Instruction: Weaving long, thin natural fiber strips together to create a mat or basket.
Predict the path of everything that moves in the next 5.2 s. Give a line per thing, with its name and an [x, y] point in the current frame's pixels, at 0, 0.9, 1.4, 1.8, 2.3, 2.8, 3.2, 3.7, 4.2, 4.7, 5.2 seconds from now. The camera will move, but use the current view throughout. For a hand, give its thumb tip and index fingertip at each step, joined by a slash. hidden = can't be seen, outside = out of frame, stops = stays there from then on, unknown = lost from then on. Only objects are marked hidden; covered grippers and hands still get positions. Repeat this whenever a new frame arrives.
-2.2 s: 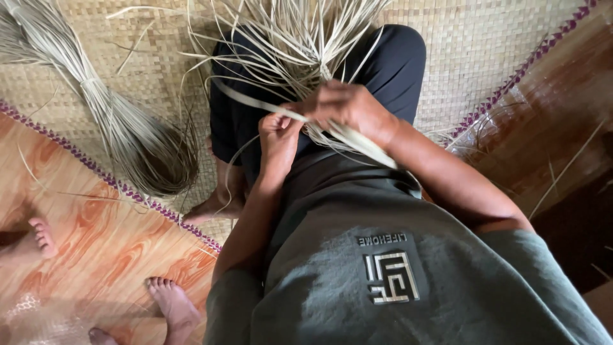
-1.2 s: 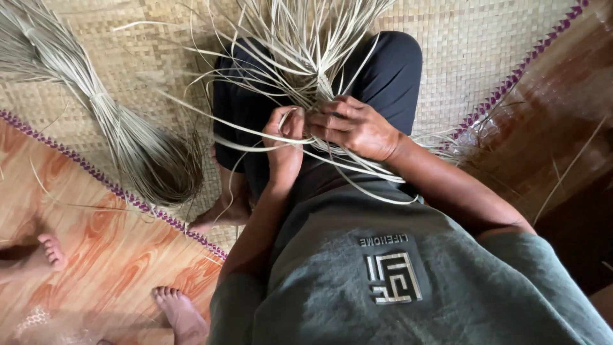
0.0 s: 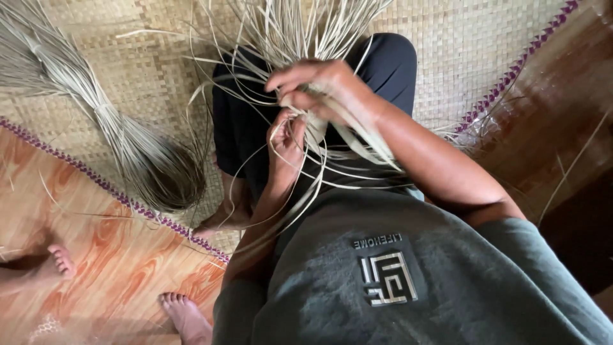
partly woven piece of pale fiber strips: [312, 107] [313, 99] [315, 108] [316, 101] [316, 104] [309, 104] [312, 106] [317, 106] [317, 92] [326, 97] [324, 107]
left hand: [306, 116]/[307, 115] [297, 113]/[299, 117] [306, 120]/[304, 114] [309, 115]/[310, 112] [307, 121]/[306, 118] [299, 106]/[297, 110] [250, 72]/[247, 67] [111, 49]/[107, 49] [304, 107]/[298, 101] [320, 105]/[314, 111] [306, 143]/[306, 129]
right hand: [287, 96]/[275, 95] [314, 134]/[309, 129] [295, 95]/[285, 77] [312, 112]/[306, 105] [293, 106]/[299, 105] [320, 131]/[312, 96] [347, 156]/[330, 146] [502, 133]/[543, 108] [308, 141]/[293, 115] [352, 137]/[344, 139] [337, 146]/[353, 97]

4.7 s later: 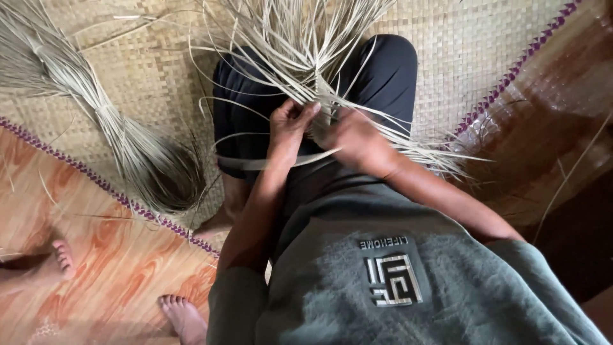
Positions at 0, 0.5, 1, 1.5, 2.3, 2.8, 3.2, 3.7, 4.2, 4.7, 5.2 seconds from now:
partly woven piece of pale fiber strips: [322, 100] [321, 109] [313, 101] [309, 105] [304, 93] [306, 91] [308, 91] [313, 92] [318, 91] [318, 92] [304, 103]
left hand: [317, 108]/[311, 113] [304, 146]/[304, 131] [290, 126]/[294, 99] [285, 128]/[295, 104] [307, 112]/[299, 102] [312, 114]/[306, 101] [315, 115]/[299, 98] [314, 106]/[302, 92] [319, 107]/[313, 106] [309, 108]/[302, 95] [291, 118]/[277, 112]
right hand: [348, 138]/[340, 141] [333, 147]/[349, 99] [324, 149]/[333, 151] [317, 155]/[330, 155] [306, 107]/[302, 99] [315, 99]/[307, 93] [313, 106]/[309, 100] [280, 148]/[266, 142] [223, 208]/[198, 204] [236, 288]/[235, 287] [313, 105]/[321, 97]

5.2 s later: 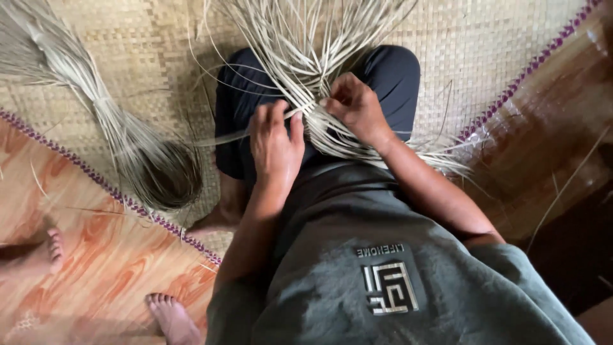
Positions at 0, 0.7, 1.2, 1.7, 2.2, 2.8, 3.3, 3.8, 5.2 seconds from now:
partly woven piece of pale fiber strips: [314, 100] [311, 100] [308, 95] [309, 95] [308, 93] [311, 87] [312, 85] [313, 92] [319, 90]
left hand: [301, 114]/[287, 106] [300, 121]/[299, 119] [295, 122]/[298, 120] [304, 123]/[305, 113] [311, 120]/[308, 113] [301, 115]/[303, 108] [302, 120]/[306, 114] [299, 116]/[299, 113] [309, 120]/[305, 116]
right hand: [322, 102]/[331, 94] [321, 119]/[314, 97] [294, 113]/[296, 110] [305, 114]/[296, 110] [305, 110]/[286, 103] [312, 110]/[306, 103] [297, 115]/[303, 115] [314, 129]/[322, 131] [312, 114]/[311, 103]

